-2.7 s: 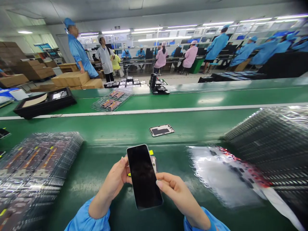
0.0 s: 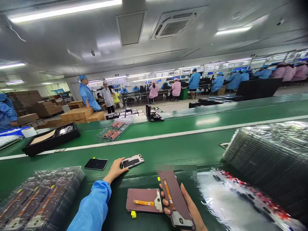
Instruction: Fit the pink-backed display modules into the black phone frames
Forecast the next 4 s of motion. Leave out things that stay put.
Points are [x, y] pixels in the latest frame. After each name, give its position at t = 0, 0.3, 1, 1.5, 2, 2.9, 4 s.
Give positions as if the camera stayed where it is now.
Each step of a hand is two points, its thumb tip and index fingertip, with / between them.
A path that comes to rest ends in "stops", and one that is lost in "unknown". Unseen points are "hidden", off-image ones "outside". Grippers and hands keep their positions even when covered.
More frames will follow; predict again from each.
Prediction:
black phone frame: [132, 161] [122, 169] [142, 214] [143, 215] [142, 214] [147, 215] [150, 217]
pink-backed display module: [174, 198] [174, 200] [159, 207] [155, 215] [154, 215] [151, 218] [153, 219]
left hand: [127, 164]/[125, 159] [116, 163]/[111, 157] [131, 220]/[136, 189] [140, 227]/[140, 191] [143, 225]/[140, 191] [146, 230]/[142, 191] outside/[143, 193]
right hand: [180, 184]/[163, 186] [181, 189]/[166, 187] outside/[157, 199] outside/[152, 206] outside/[153, 207] outside/[150, 209] outside/[150, 208]

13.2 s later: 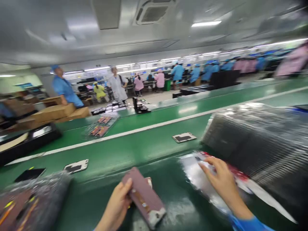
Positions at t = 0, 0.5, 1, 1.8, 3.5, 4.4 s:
black phone frame: [76, 167] [76, 167] [79, 155] [100, 185] [90, 201] [90, 201]
black phone frame: [184, 137] [184, 137] [184, 137] [184, 137] hidden [144, 210]
pink-backed display module: [143, 197] [160, 183] [175, 170] [178, 175] [173, 182] [145, 207]
left hand: [134, 180]/[138, 182] [116, 165]/[113, 153] [89, 157]/[87, 152] [99, 192]/[95, 180] unknown

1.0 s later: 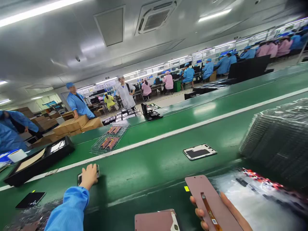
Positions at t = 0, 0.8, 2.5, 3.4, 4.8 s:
black phone frame: [89, 175] [112, 221] outside stops
black phone frame: [199, 152] [199, 152] hidden outside outside
pink-backed display module: [212, 205] [218, 213] outside outside outside
left hand: [100, 175]/[98, 168] [111, 224]/[106, 204] unknown
right hand: [217, 193]/[193, 200] [214, 194]/[194, 193] [226, 225]/[198, 197] outside outside

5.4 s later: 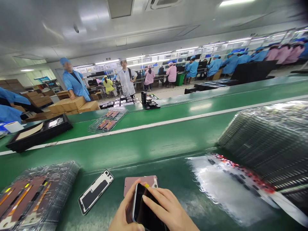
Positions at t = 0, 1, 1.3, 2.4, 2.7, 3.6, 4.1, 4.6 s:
black phone frame: [96, 192] [96, 192] [96, 192] [96, 192] [96, 192] [87, 194] [130, 215] [130, 222]
black phone frame: [146, 209] [147, 177] [148, 176] [125, 147] [106, 153] stops
pink-backed display module: [148, 208] [147, 177] [148, 176] [125, 147] [106, 153] stops
pink-backed display module: [141, 184] [141, 184] [141, 184] [141, 190] [141, 190] [172, 188] [172, 194] [155, 202]
left hand: [139, 229]/[140, 183] [150, 204]/[146, 221] [147, 201]/[143, 217] [116, 138]/[116, 137] [119, 154]/[118, 150] [82, 197]/[73, 190] [120, 206]/[124, 177] [124, 215]/[131, 180]
right hand: outside/[144, 197] [162, 189]/[153, 188] [164, 188]/[152, 188] [151, 195]/[145, 187] [147, 197]/[140, 190] [179, 171]/[162, 174] [181, 197]/[169, 175] [160, 223]/[153, 191]

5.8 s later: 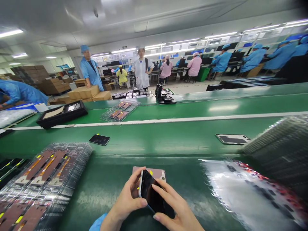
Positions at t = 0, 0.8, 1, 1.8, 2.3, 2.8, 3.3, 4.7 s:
black phone frame: [153, 194] [153, 194] [153, 194] [154, 198] [155, 191] [150, 184] [158, 169] [124, 141]
pink-backed display module: [155, 192] [155, 192] [155, 193] [155, 197] [154, 191] [150, 184] [158, 169] [124, 141]
left hand: [144, 204]/[144, 169] [146, 204]/[145, 170] [147, 204]/[145, 170] [146, 215]/[147, 173] [141, 189]/[146, 170] [132, 162]/[145, 164] [156, 192]/[148, 204] [64, 152]/[60, 152]
right hand: [156, 215]/[153, 186] [156, 214]/[153, 187] [156, 215]/[153, 187] [156, 219]/[152, 191] [154, 215]/[155, 184] [166, 193]/[155, 193] [172, 183]/[161, 178] unknown

